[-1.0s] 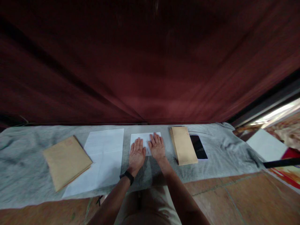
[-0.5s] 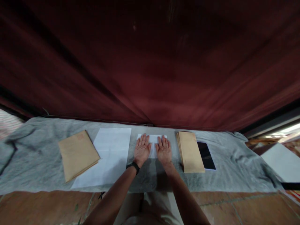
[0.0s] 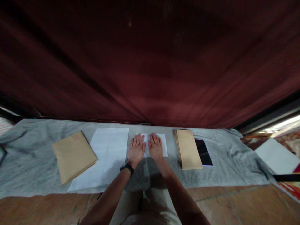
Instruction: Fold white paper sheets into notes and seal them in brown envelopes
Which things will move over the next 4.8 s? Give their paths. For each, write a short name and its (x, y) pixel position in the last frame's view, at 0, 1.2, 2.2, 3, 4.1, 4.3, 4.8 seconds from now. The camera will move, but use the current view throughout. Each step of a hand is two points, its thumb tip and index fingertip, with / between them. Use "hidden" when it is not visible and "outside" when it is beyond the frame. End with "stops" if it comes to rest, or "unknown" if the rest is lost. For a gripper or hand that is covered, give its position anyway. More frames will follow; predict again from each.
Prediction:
folded white paper sheet: (150, 145) (152, 145) (152, 145) (153, 155) (151, 157) (151, 155) (151, 154)
left hand: (144, 144)/(143, 136) (148, 145)/(146, 137) (143, 150)/(141, 142) (156, 181)/(159, 168) (156, 188)/(159, 174) (155, 188)/(158, 174) (155, 160)/(154, 149)
right hand: (150, 143)/(151, 136) (158, 143)/(161, 136) (159, 127)/(161, 128) (165, 163)/(164, 163) (145, 141)/(144, 135) (148, 154)/(147, 145) (157, 165)/(157, 155)

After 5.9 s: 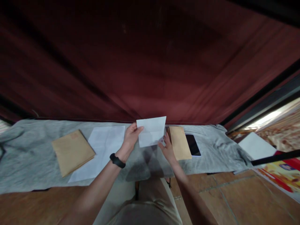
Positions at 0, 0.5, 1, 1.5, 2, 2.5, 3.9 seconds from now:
folded white paper sheet: (151, 131) (147, 151) stops
left hand: (144, 127)/(143, 126) (134, 163)/(143, 162) (137, 163)/(148, 160) (153, 151)/(154, 144) (141, 147)/(139, 139) (147, 162)/(147, 151) (152, 161)/(155, 151)
right hand: (160, 142)/(167, 132) (165, 162)/(156, 157) (147, 165)/(148, 155) (148, 164)/(148, 156) (150, 162)/(149, 154) (149, 144)/(150, 137) (155, 159)/(154, 150)

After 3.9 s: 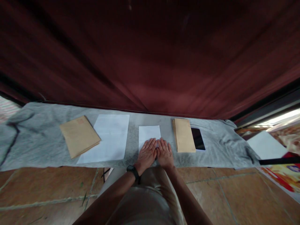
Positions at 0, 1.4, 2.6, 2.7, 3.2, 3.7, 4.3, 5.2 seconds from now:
left hand: (155, 151)/(158, 142) (143, 152)/(143, 143) (148, 145)/(148, 137) (151, 151)/(151, 142) (151, 152)/(148, 141) (147, 147)/(143, 137) stops
right hand: (158, 149)/(158, 141) (157, 149)/(158, 140) (151, 149)/(151, 140) (152, 149)/(151, 141) (157, 151)/(158, 141) (156, 151)/(159, 141) (153, 153)/(154, 144) (153, 146)/(154, 138)

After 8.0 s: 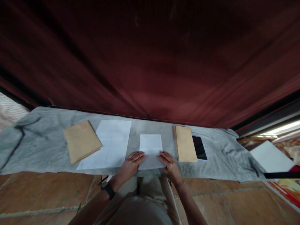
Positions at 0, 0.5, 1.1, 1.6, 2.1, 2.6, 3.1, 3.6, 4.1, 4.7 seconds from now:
folded white paper sheet: (151, 151) (150, 150) (151, 151) (151, 148) (151, 145) (151, 143) stops
left hand: (134, 164)/(146, 159) (161, 155)/(163, 149) (142, 173)/(146, 160) (140, 163)/(143, 161) (141, 148)/(141, 150) (141, 143)/(140, 143) (141, 140)/(140, 139) (142, 139)/(139, 138) (141, 139)/(139, 139) (148, 152)/(149, 143)
right hand: (166, 167)/(157, 158) (164, 169)/(156, 159) (163, 168)/(156, 161) (164, 161)/(160, 159) (162, 148)/(161, 150) (161, 143)/(161, 144) (160, 139)/(162, 141) (161, 139)/(163, 139) (153, 145)/(155, 138) (153, 145)/(154, 138)

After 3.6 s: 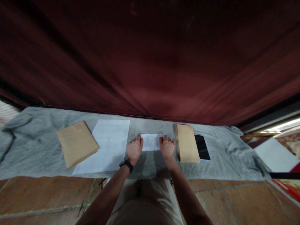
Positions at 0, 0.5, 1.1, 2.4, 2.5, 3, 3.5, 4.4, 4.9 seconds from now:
left hand: (141, 140)/(139, 138) (140, 140)/(138, 139) (149, 153)/(149, 143) (150, 149)/(152, 144) (151, 145)/(153, 144) (149, 150)/(147, 152) (142, 152)/(141, 147) (154, 155)/(152, 145) (152, 152)/(153, 143)
right hand: (162, 138)/(164, 139) (153, 146)/(156, 137) (153, 146)/(154, 138) (163, 145)/(163, 140) (167, 145)/(166, 141) (158, 148)/(156, 149) (158, 150)/(159, 143) (156, 151)/(156, 142) (157, 150)/(159, 142)

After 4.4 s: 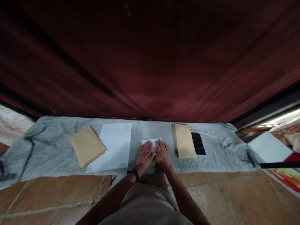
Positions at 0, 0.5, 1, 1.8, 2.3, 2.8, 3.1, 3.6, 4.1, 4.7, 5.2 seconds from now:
left hand: (155, 154)/(153, 144) (153, 151)/(153, 143) (151, 153)/(150, 144) (147, 151)/(146, 141) (155, 165)/(156, 154) (154, 168)/(153, 158) (155, 169)/(154, 157) (154, 168)/(154, 157) (156, 156)/(154, 146) (152, 142)/(152, 135) (149, 139)/(150, 138)
right hand: (157, 150)/(157, 142) (158, 149)/(159, 141) (160, 148)/(161, 141) (161, 141)/(162, 144) (161, 146)/(162, 147) (149, 153)/(145, 148) (148, 146)/(146, 140) (153, 148)/(152, 141) (159, 151)/(159, 143) stops

